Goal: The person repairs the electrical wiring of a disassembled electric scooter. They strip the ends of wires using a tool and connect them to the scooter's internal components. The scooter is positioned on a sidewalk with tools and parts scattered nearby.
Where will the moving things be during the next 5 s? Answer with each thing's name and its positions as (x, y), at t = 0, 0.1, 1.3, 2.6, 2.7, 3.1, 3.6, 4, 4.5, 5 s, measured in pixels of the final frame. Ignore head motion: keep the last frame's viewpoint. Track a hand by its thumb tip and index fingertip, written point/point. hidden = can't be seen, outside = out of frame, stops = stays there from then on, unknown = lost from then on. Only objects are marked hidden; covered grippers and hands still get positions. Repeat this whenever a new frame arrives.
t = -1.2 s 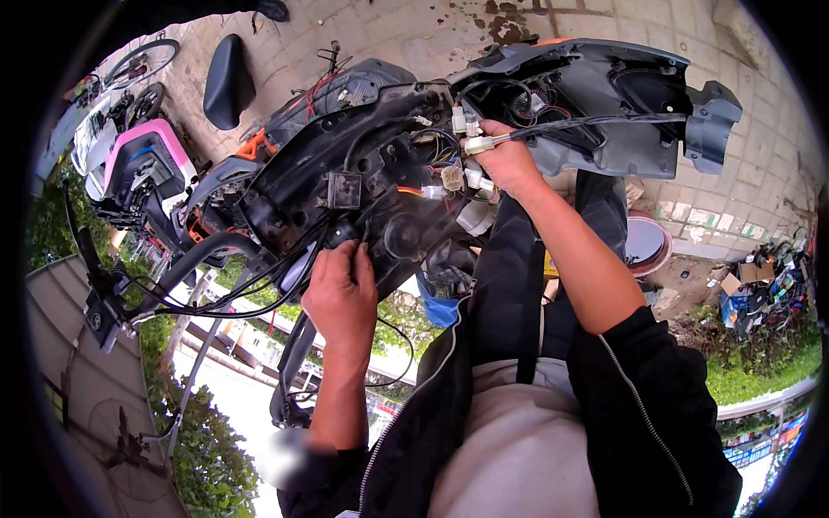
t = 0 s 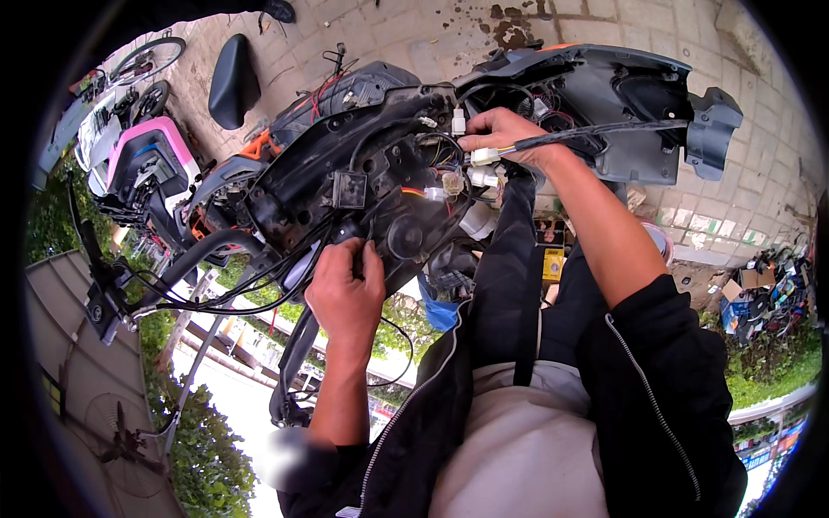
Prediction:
right hand: (463, 146)/(466, 149) (466, 147)/(469, 148) (474, 127)/(478, 118) (447, 121)/(445, 111) (440, 124)/(438, 119) (451, 126)/(454, 131) (461, 146)/(457, 138) (452, 131)/(448, 129) (430, 142)/(433, 141) (447, 138)/(448, 128)

